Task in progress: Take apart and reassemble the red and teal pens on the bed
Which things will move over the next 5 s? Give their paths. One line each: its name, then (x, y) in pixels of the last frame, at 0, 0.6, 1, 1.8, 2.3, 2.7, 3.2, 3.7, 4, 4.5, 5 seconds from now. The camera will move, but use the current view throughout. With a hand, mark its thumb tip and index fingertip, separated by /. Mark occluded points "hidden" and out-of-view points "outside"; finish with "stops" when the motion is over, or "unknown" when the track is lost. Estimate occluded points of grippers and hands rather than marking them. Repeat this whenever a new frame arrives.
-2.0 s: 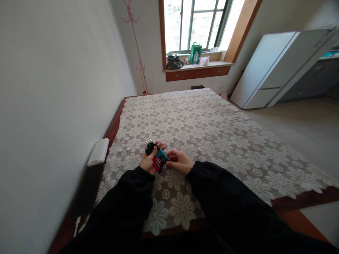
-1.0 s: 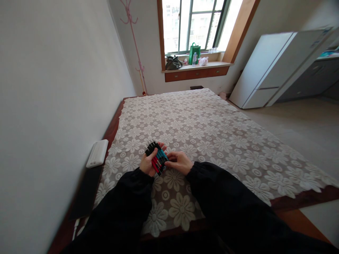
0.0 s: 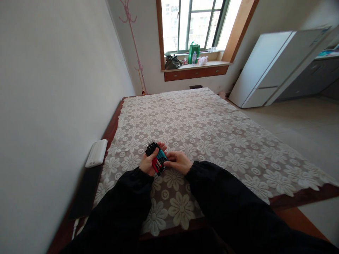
left hand: (159, 147)/(160, 143) (161, 149)/(162, 144) (163, 150)/(163, 145) (164, 152)/(164, 147) (158, 148)/(157, 145) (153, 145)/(151, 143) (153, 145)/(151, 143) (152, 144)/(150, 142) (151, 145)/(149, 142) (150, 144)/(149, 141) (153, 145)/(151, 139)
right hand: (162, 165)/(165, 161) (163, 164)/(165, 162) (162, 164)/(165, 162) (164, 164)/(164, 167) (162, 166)/(161, 162) (162, 167)/(162, 158) (162, 167)/(163, 156) (164, 165)/(164, 152) (165, 164)/(165, 151) (164, 164)/(165, 150) (163, 167)/(163, 155)

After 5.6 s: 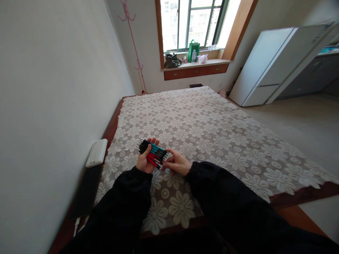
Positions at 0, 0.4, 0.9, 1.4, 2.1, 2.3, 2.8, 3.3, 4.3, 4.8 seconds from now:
left hand: (151, 144)/(150, 140) (151, 145)/(150, 140) (153, 145)/(152, 139) (151, 144)/(150, 140) (152, 145)/(152, 140) (152, 145)/(152, 139) (154, 145)/(153, 138) (154, 144)/(154, 138) (158, 147)/(161, 140) (156, 145)/(160, 139)
right hand: (162, 166)/(162, 153) (162, 168)/(162, 152) (161, 170)/(162, 152) (160, 168)/(158, 156) (159, 168)/(163, 155) (159, 167)/(161, 156) (159, 168)/(164, 157) (161, 160)/(159, 158) (163, 155)/(157, 154) (162, 161)/(157, 163)

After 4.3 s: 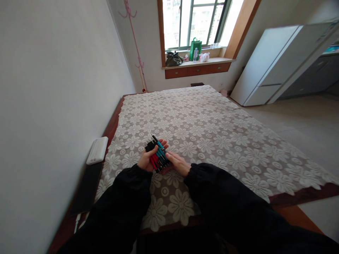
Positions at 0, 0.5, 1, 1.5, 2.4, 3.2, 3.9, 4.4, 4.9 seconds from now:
right hand: (163, 154)/(157, 153) (162, 160)/(157, 161) (162, 162)/(159, 162) (160, 162)/(157, 159) (161, 159)/(159, 155) (163, 160)/(160, 159) (162, 162)/(159, 161) stops

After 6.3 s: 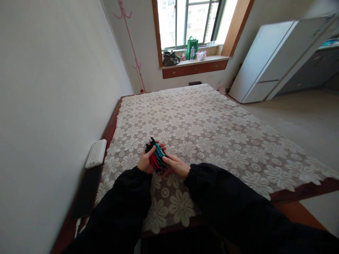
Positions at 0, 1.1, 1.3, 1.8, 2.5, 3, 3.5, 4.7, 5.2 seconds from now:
bunch of red and teal pens: (157, 156) (144, 148) (140, 147) (135, 144) (135, 147) (137, 145) (135, 146) (130, 153) (132, 155)
left hand: (156, 146)/(157, 140) (156, 149)/(150, 146) (150, 142)/(142, 139) (135, 146)/(129, 139) (137, 148)/(129, 145) (142, 148)/(138, 143) (138, 144)/(139, 141) (132, 146)/(130, 147) (131, 148)/(132, 139)
right hand: (161, 158)/(157, 157) (162, 163)/(159, 156) (162, 163)/(158, 157) (162, 164)/(159, 158) (162, 164)/(158, 160) (161, 165)/(158, 161) (149, 156)/(144, 148) (137, 153)/(137, 149) (134, 171)/(130, 152)

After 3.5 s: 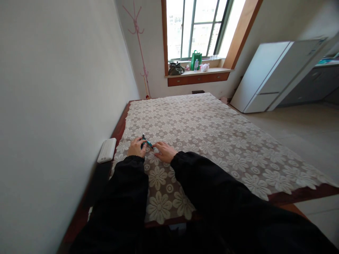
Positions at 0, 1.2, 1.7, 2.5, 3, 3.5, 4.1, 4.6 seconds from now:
bunch of red and teal pens: (145, 144) (139, 151) (141, 152) (141, 151) (142, 149) (141, 150) (141, 149) (147, 153)
left hand: (146, 144)/(147, 141) (140, 146)/(138, 146) (139, 147)/(140, 140) (138, 152)/(137, 142) (138, 149)/(137, 141) (139, 151)/(137, 142) (138, 151)/(135, 143) (136, 149)/(134, 142)
right hand: (155, 155)/(152, 148) (145, 152)/(144, 148) (142, 167)/(139, 150) (142, 165)/(140, 152) (141, 165)/(138, 152) (141, 166)/(140, 154) (141, 172)/(138, 167) (153, 144)/(150, 144)

